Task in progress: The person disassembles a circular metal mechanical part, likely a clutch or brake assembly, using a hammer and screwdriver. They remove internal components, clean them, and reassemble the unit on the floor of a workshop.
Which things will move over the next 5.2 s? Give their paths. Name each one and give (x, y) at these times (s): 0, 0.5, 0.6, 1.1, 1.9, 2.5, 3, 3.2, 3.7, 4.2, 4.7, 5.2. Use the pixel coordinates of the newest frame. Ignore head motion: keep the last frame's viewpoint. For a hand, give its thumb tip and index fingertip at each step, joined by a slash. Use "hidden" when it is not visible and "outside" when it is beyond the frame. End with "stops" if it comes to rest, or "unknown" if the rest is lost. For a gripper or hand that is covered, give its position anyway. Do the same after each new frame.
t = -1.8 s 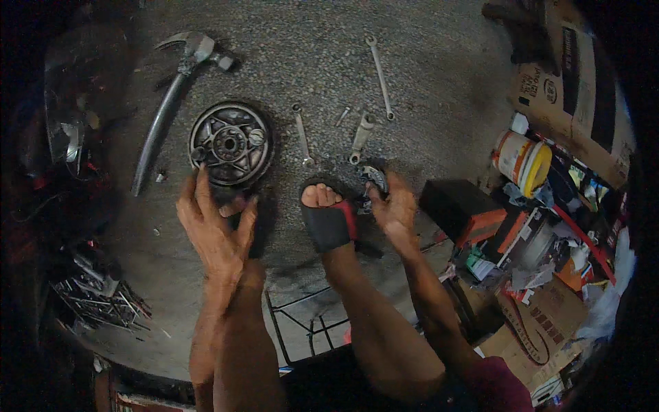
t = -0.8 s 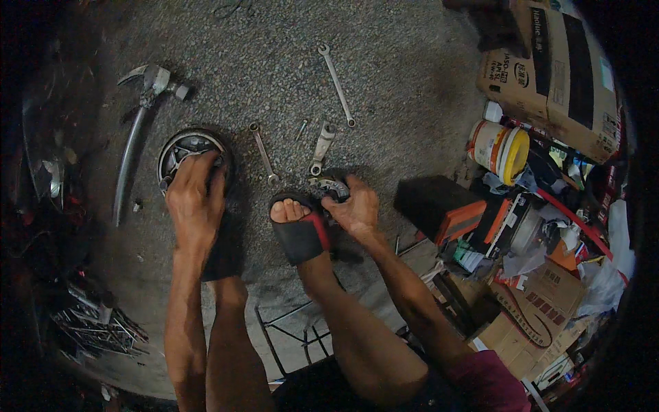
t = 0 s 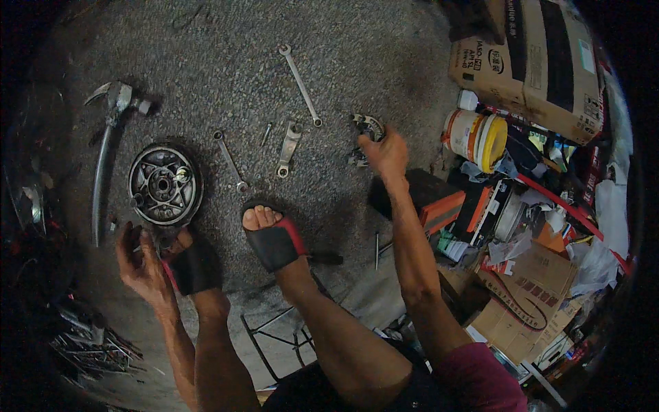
round metal brake backing plate: (165, 184) (165, 184) (165, 184) (165, 183) (165, 181) (164, 180) (164, 182) (164, 182) (163, 178) (161, 176) (129, 182) (105, 194)
flat metal brake lever arm: (289, 149) (289, 149) (289, 149) (289, 149) (289, 149) (289, 149) (289, 149) (289, 149) (289, 149) (289, 149) (291, 142) (308, 147)
small dark sealing ring: hidden hidden hidden hidden (299, 226) (314, 216) (311, 209) (307, 211) (306, 189) hidden hidden hidden
left hand: (143, 232)/(129, 222) (153, 223)/(146, 213) (153, 223)/(149, 211) (152, 208)/(152, 199) (150, 200)/(148, 187) (151, 201)/(149, 190) (151, 218)/(128, 211) (177, 208)/(143, 188) (205, 211)/(179, 172) (194, 210)/(169, 166) (140, 190)/(100, 164) (84, 204)/(83, 184)
right hand: (359, 140)/(382, 131) (311, 155)/(317, 122) (310, 169)/(315, 139) (266, 188)/(268, 175) (287, 231)/(295, 228) (303, 217)/(312, 206) (303, 210)/(307, 204) (302, 209)/(308, 204) (297, 186)/(301, 182) (242, 187)/(254, 175) (290, 157)/(313, 151) (305, 167)/(318, 158)

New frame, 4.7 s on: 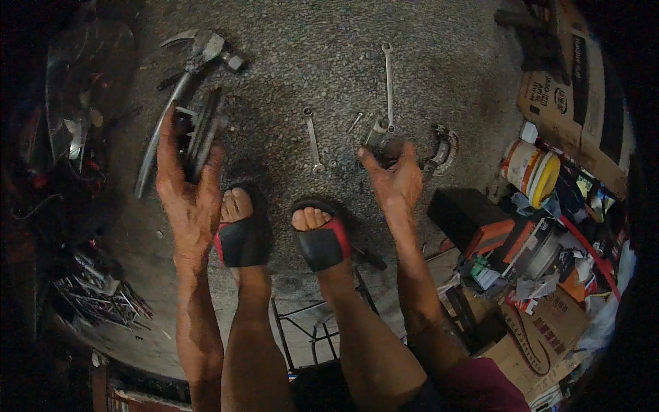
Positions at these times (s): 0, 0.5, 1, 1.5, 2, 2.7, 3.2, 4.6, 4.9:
round metal brake backing plate: (201, 136) (166, 144) (174, 141) (253, 170) (265, 174) (282, 184) (288, 185) (277, 163) (264, 135)
flat metal brake lever arm: (377, 137) (392, 146) (396, 163) hidden hidden (406, 160) stops
small dark sealing ring: hidden hidden hidden hidden (350, 152) (305, 170) (310, 178) (254, 184) (240, 166)
left hand: (214, 147)/(171, 109) (141, 148)/(141, 128) (158, 143)/(143, 127) (212, 177)/(225, 167) (240, 175)/(241, 158) (247, 180)/(256, 167) (262, 183)/(266, 178) (253, 208)/(250, 178) (248, 185)/(243, 153)
right hand: (370, 151)/(391, 151) (382, 165)/(394, 159) (384, 188)/(395, 182) (374, 159)/(388, 142) (346, 151)/(348, 145) (318, 165)/(305, 156) (323, 172)/(319, 160) (262, 198)/(263, 173) (249, 181)/(247, 156)

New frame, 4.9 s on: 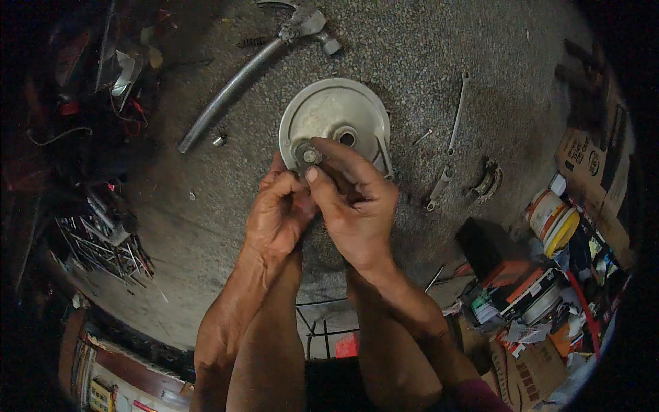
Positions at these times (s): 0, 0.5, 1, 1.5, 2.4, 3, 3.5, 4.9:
round metal brake backing plate: (335, 129) (405, 144) hidden hidden hidden hidden hidden hidden
small dark sealing ring: (306, 154) (362, 209) hidden hidden hidden hidden hidden hidden
left hand: (303, 174)/(301, 139) (333, 236)/(330, 142) unknown
right hand: (312, 172)/(314, 145) (379, 245)/(384, 185) unknown

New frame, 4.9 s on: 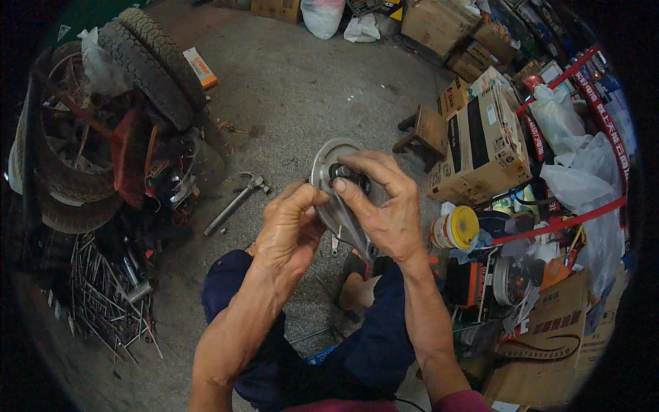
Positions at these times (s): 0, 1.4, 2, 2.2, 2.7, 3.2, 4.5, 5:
round metal brake backing plate: (341, 188) (356, 171) (396, 168) (396, 171) (390, 167) (407, 169) (378, 172) (364, 168)
left hand: (321, 196)/(320, 186) (225, 172)/(314, 133) (205, 145)/(257, 145) (335, 185)/(315, 157) (398, 218)/(329, 150) (410, 240)/(328, 148) (390, 216)/(342, 146) (373, 198)/(350, 154)
right hand: (341, 184)/(348, 162) (414, 164)/(402, 144) (446, 169)/(428, 156) (444, 171)/(424, 158) (445, 171)/(422, 154) (458, 185)/(427, 155) (409, 170)/(410, 150) (383, 176)/(387, 158)

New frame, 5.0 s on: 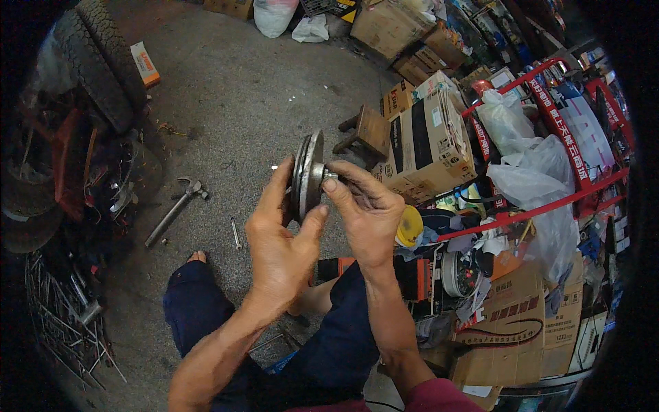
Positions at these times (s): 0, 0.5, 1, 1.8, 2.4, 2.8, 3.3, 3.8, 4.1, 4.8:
round metal brake backing plate: (308, 176) (312, 196) (322, 199) (327, 202) (323, 203) (325, 204) (326, 202) (325, 205) (332, 209) (329, 210)
left hand: (319, 207)/(294, 161) (300, 210)/(285, 179) (303, 211)/(296, 187) (307, 213)/(295, 183) (303, 215)/(292, 182) (307, 216)/(296, 183) (303, 212)/(296, 184) (306, 214)/(298, 185) stops
right hand: (329, 185)/(333, 165) (314, 196)/(319, 172) (317, 204)/(321, 172) (311, 208)/(323, 174) (310, 204)/(327, 175) (308, 200)/(329, 177) (316, 202)/(327, 172) (319, 200)/(322, 173) (324, 205)/(329, 178) (325, 198)/(327, 175)

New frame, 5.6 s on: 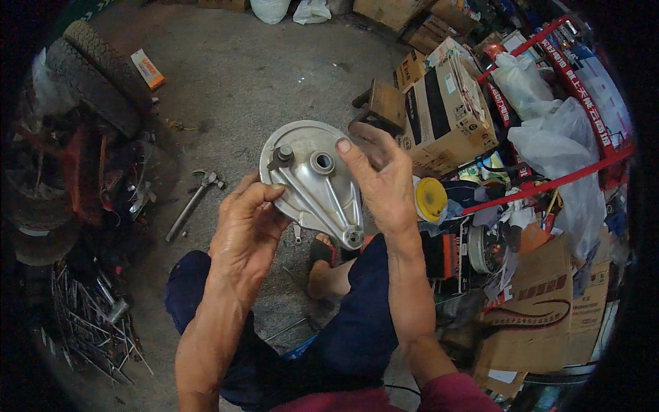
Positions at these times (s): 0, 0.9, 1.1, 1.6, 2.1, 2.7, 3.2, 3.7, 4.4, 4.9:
round metal brake backing plate: (313, 175) (317, 176) (333, 175) (341, 199) (294, 204) (329, 227) (280, 189) (211, 182) (172, 234) (186, 200)
flat metal brake lever arm: (298, 233) (298, 233) (298, 233) (298, 233) (298, 233) (298, 233) (298, 233) (298, 233) (300, 228) (289, 192)
left hand: (278, 187)/(279, 166) (316, 208)/(285, 162) (325, 227)/(288, 175) (345, 241)/(342, 222) (330, 229)/(336, 208) (336, 304)/(339, 291) (258, 182)/(244, 163) (160, 176)/(168, 170) (113, 242)/(124, 226) (142, 209)/(143, 201)
right hand: (340, 146)/(356, 130) (329, 171)/(347, 125) (337, 191)/(359, 116) (354, 150)/(324, 132) (310, 151)/(288, 136) (381, 245)/(330, 122) (279, 171)/(306, 162) (260, 132)/(282, 137) (293, 240)/(303, 240) (284, 214)/(292, 210)

